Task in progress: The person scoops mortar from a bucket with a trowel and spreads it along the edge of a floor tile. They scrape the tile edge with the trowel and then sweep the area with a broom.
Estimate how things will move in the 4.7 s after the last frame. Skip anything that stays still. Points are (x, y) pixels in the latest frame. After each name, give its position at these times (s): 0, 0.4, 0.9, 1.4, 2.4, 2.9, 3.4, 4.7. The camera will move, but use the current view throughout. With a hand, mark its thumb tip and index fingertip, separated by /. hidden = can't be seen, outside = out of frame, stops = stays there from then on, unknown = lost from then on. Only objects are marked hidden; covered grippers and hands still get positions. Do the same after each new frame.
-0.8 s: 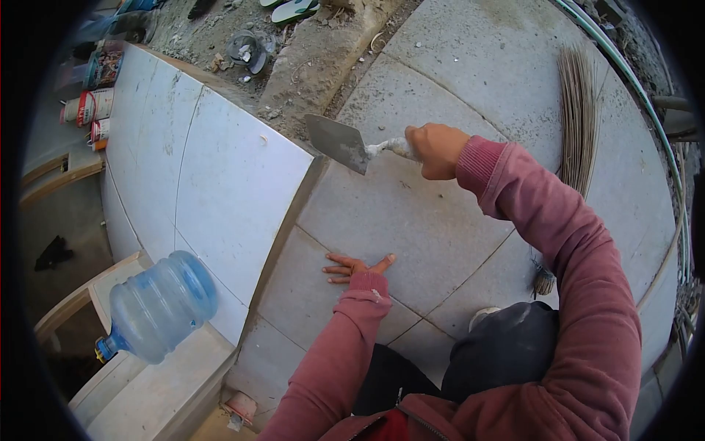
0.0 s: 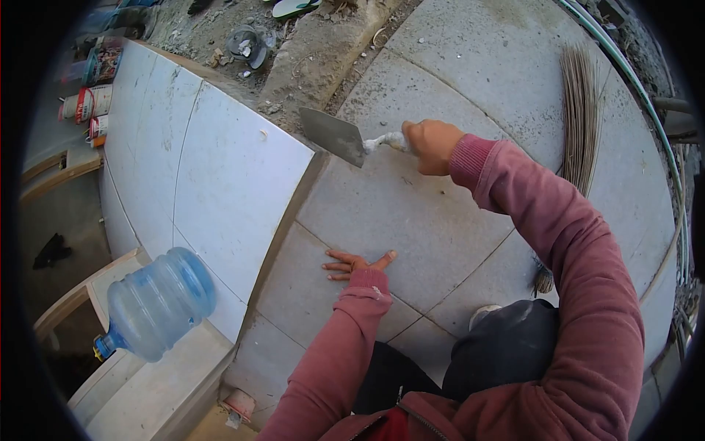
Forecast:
metal trowel with pale handle: (359, 143) (354, 114) (366, 140) (360, 144) (350, 103) (360, 140) (359, 147) (367, 152)
right hand: (424, 156)/(416, 141) (424, 146)/(418, 133) (432, 148)/(425, 135) (427, 141)/(415, 127) (415, 141)/(410, 127) (425, 143)/(421, 131) (424, 150)/(419, 140) (429, 154)/(424, 140)

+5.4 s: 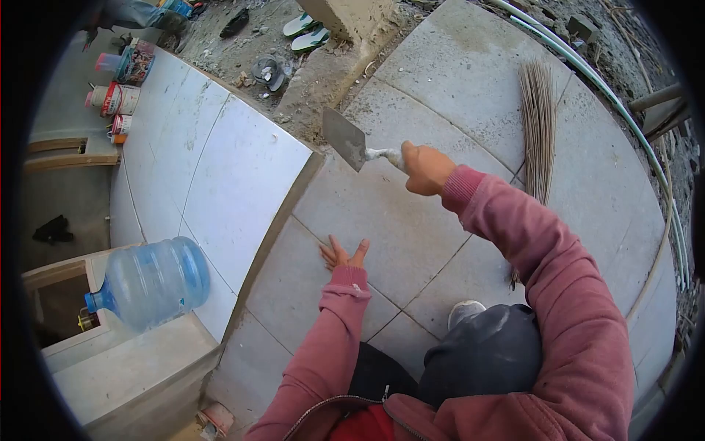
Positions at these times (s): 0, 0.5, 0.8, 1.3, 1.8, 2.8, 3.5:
metal trowel with pale handle: (365, 152) (334, 344) (330, 331) (332, 327) stops
stick broom: (538, 165) (538, 170) (507, 154) (461, 135) (454, 132) (429, 255) (615, 185)
left hand: (374, 251)/(323, 248) (367, 334)/(362, 329) (358, 322)/(351, 318) (358, 318)/(352, 314) stops
right hand: (408, 181)/(409, 166) (521, 217)/(556, 198) (511, 245)/(523, 229) (486, 207)/(508, 199) (480, 184)/(499, 175) (480, 262)/(493, 239) (601, 210)/(608, 222)

